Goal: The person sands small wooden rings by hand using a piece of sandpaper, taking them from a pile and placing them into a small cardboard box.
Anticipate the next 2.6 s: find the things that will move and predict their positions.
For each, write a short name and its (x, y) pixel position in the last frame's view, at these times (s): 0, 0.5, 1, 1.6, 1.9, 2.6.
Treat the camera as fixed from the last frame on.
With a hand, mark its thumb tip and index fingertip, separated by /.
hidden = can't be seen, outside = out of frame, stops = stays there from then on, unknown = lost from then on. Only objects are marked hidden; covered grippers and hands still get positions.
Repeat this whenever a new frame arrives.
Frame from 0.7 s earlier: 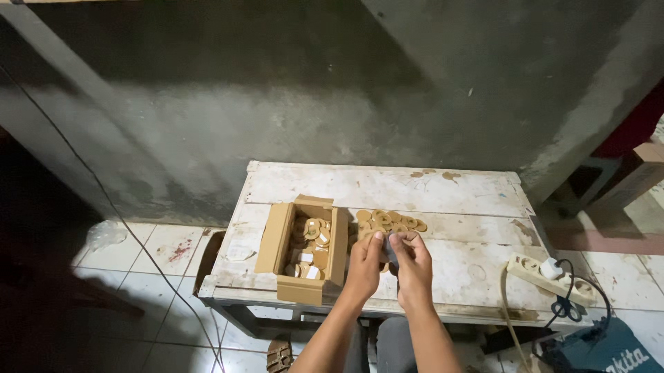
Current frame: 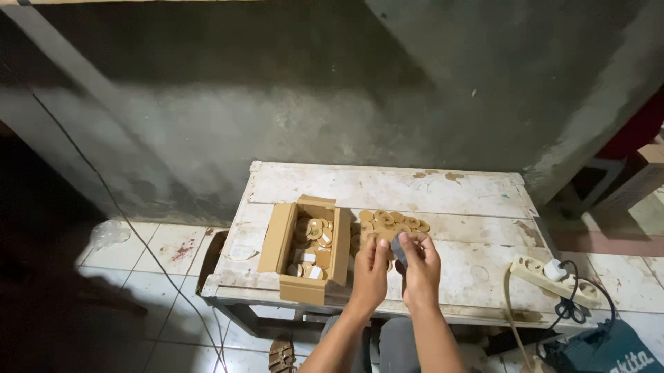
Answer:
left hand: (383, 241)/(385, 258) (376, 233)/(377, 251) (375, 239)/(380, 257) (367, 232)/(380, 255) (377, 236)/(387, 260) (373, 232)/(382, 260)
right hand: (403, 235)/(407, 239) (394, 244)/(398, 239) (398, 236)/(399, 239) (393, 238)/(395, 238) (397, 235)/(401, 236) (392, 234)/(395, 233)

